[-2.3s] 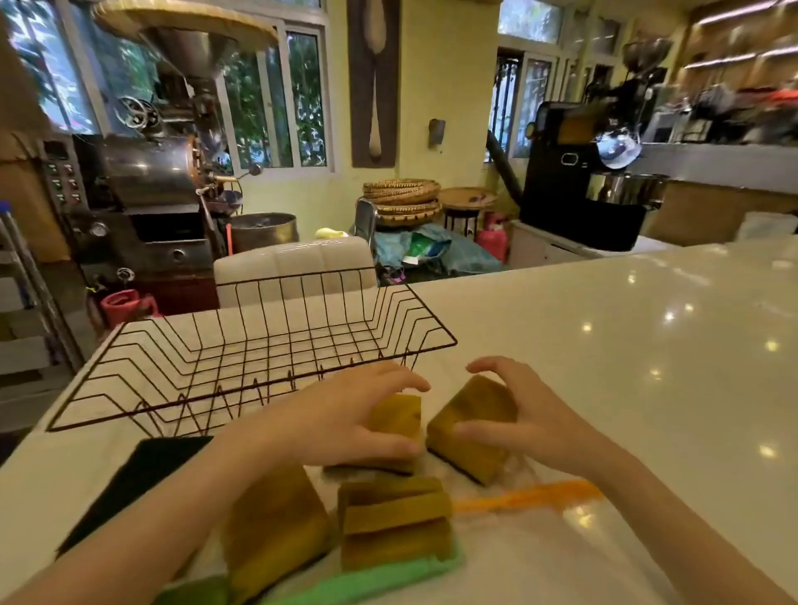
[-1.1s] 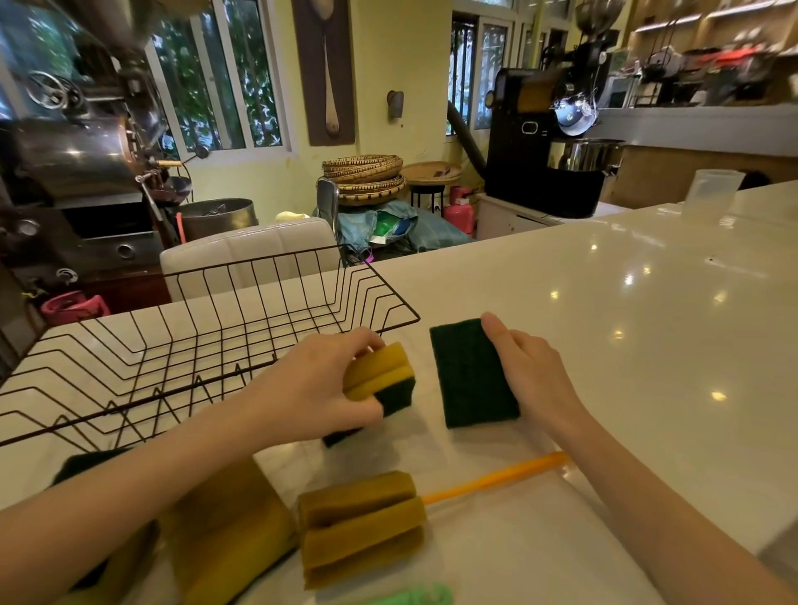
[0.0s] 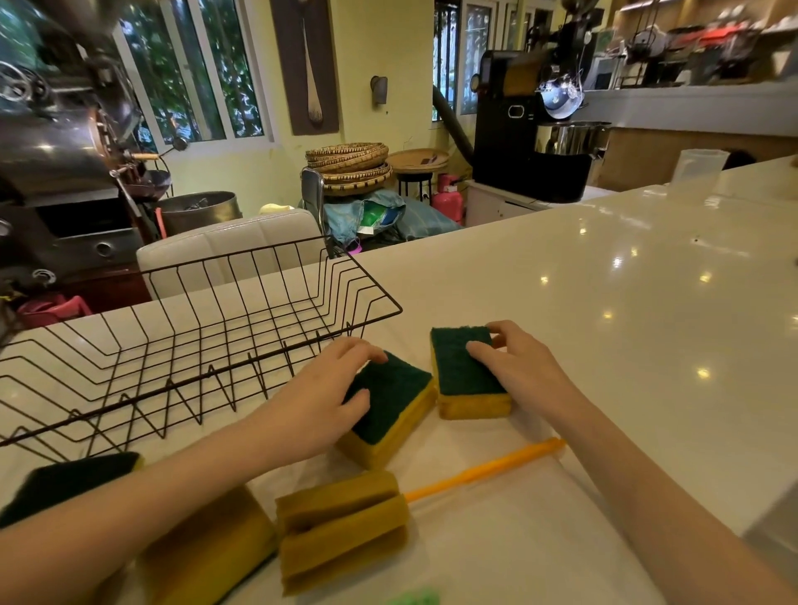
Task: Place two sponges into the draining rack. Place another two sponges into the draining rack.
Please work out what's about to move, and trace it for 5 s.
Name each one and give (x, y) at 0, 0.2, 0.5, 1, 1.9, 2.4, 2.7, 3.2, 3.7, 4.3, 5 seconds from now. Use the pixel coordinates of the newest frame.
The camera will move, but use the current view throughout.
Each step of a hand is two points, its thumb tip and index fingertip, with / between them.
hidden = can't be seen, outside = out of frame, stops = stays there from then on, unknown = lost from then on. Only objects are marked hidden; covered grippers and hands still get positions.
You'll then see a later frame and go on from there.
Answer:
yellow sponge with green scouring pad: (384, 407) (387, 415) (386, 412) (393, 393) (242, 310) (241, 323) (244, 321) (245, 321) (233, 324) stops
yellow sponge with green scouring pad: (469, 371) (468, 371) (465, 372) (479, 362) (303, 258) (296, 302) (297, 304) (299, 306) (283, 310) stops
yellow sponge with dark green scouring pad: (72, 505) (72, 505) (72, 505) (72, 505) (72, 505) (72, 505) (72, 505) (72, 505) (72, 505) (72, 505) outside
yellow sponge with rough green scouring pad: (206, 549) (206, 549) (206, 549) (206, 549) (206, 549) (206, 549) (206, 549) (206, 549) (206, 549) (206, 549) (165, 468)
left hand: (376, 386)/(395, 351) (383, 390)/(414, 380) (384, 414)/(408, 390) (393, 427)/(414, 370) (254, 319)/(255, 282) (257, 331)/(254, 301) (261, 328)/(258, 299) (265, 332)/(265, 301) (136, 311)/(138, 214) outside/(90, 495) outside/(44, 515)
right hand: (468, 338)/(477, 322) (468, 340)/(464, 316) (445, 357)/(440, 334) (482, 387)/(446, 336) (315, 279)/(281, 237) (305, 318)/(274, 288) (304, 320)/(275, 290) (303, 326)/(274, 292) (161, 363)/(124, 257) outside/(97, 516) (147, 564)/(85, 441)

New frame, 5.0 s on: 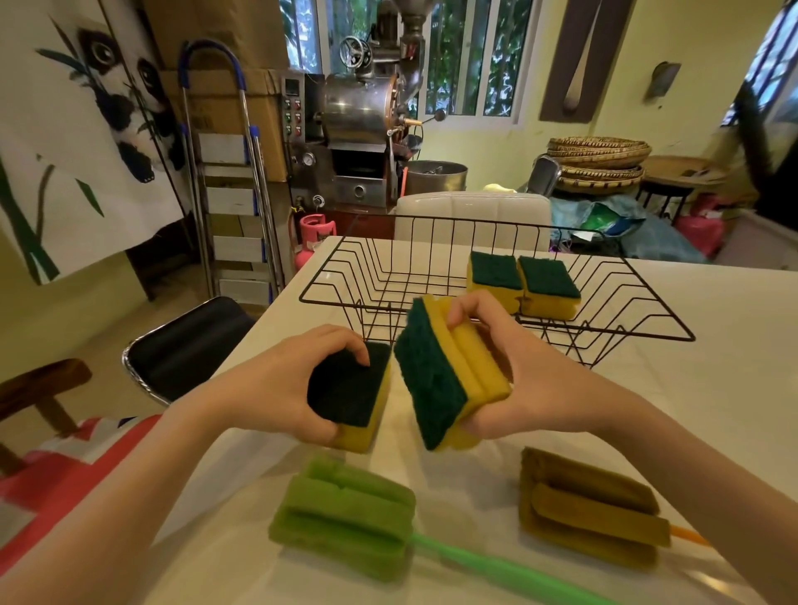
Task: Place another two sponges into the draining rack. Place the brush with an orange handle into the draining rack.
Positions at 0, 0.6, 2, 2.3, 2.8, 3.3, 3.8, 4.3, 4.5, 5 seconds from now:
yellow sponge with dark green scouring pad: (350, 393) (350, 396) (413, 247) (401, 273) (393, 275) (395, 272) (400, 266) stops
yellow sponge with rough green scouring pad: (451, 372) (435, 408) (484, 231) (451, 227) (450, 265) (445, 274) stops
sponge brush with orange handle: (648, 526) (648, 526) (648, 526) (648, 526) (648, 526) (648, 526) (648, 526) (648, 526) (648, 526) (606, 391)
left hand: (347, 431)/(377, 363) (355, 433)/(381, 365) (423, 268)/(437, 213) (408, 289)/(424, 246) (396, 288)/(412, 253) (402, 286)/(418, 257) (529, 312)/(549, 274) (615, 561)/(671, 430) (611, 569)/(657, 476) (565, 393)/(603, 350)
right hand: (455, 434)/(439, 327) (457, 464)/(458, 384) (485, 255)/(477, 201) (449, 255)/(449, 204) (449, 281)/(444, 244) (441, 293)/(440, 252) (518, 308)/(506, 239) (726, 574)/(664, 443) (755, 593)/(703, 507) (689, 438)/(680, 425)

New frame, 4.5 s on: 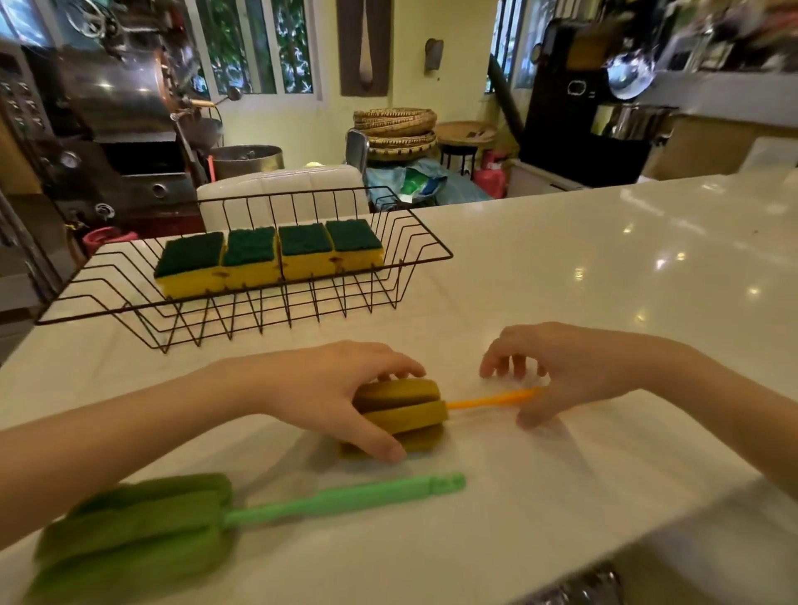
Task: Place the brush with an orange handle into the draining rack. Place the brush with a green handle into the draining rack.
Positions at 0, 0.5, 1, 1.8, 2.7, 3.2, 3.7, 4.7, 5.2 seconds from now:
sponge brush with orange handle: (445, 408) (387, 314) (276, 231) (229, 291) (248, 287) stops
green sponge brush with green handle: (243, 516) (243, 516) (243, 516) (243, 516) (243, 516) (243, 516) (289, 350) (339, 166) (314, 249)
left hand: (411, 454)/(439, 370) (347, 328)/(373, 282) (239, 238)/(251, 200) (196, 298)/(203, 272) (210, 300)/(232, 257) (202, 546)/(259, 449) (217, 343)/(243, 309) (264, 241)/(283, 227) (209, 265)/(226, 252)
right hand: (513, 423)/(478, 380) (453, 332)/(444, 324) (342, 232)/(334, 231) (288, 282)/(277, 288) (252, 307)/(215, 255) (298, 530)/(273, 488) (305, 345)/(287, 344) (284, 177)/(284, 163) (337, 232)/(312, 189)

